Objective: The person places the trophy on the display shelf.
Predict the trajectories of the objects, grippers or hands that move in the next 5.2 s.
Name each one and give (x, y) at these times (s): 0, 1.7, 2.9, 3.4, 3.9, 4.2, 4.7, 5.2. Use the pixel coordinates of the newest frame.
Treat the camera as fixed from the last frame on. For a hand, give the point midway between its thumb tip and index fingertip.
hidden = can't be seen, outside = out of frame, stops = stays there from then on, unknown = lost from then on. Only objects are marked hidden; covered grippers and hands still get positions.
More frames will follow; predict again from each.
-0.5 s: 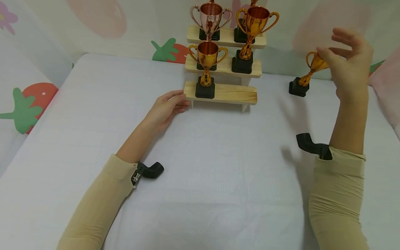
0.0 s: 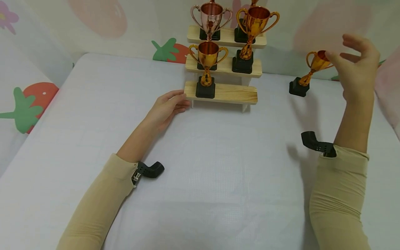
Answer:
small orange-gold trophy with black base: (309, 74) (310, 73) (306, 68) (301, 68) (299, 68) (296, 68) (286, 69) (274, 69)
right hand: (325, 49) (309, 61) (306, 56) (300, 55) (298, 54) (295, 54) (286, 54) (276, 55)

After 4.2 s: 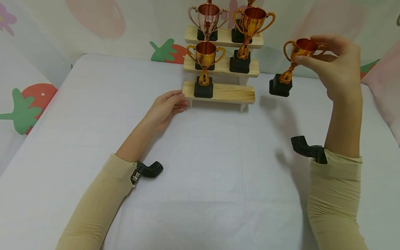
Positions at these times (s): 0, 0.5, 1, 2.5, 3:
small orange-gold trophy with black base: (291, 67) (282, 68) (270, 69) (242, 73) hidden
right hand: (291, 54) (282, 54) (272, 54) (242, 61) unknown

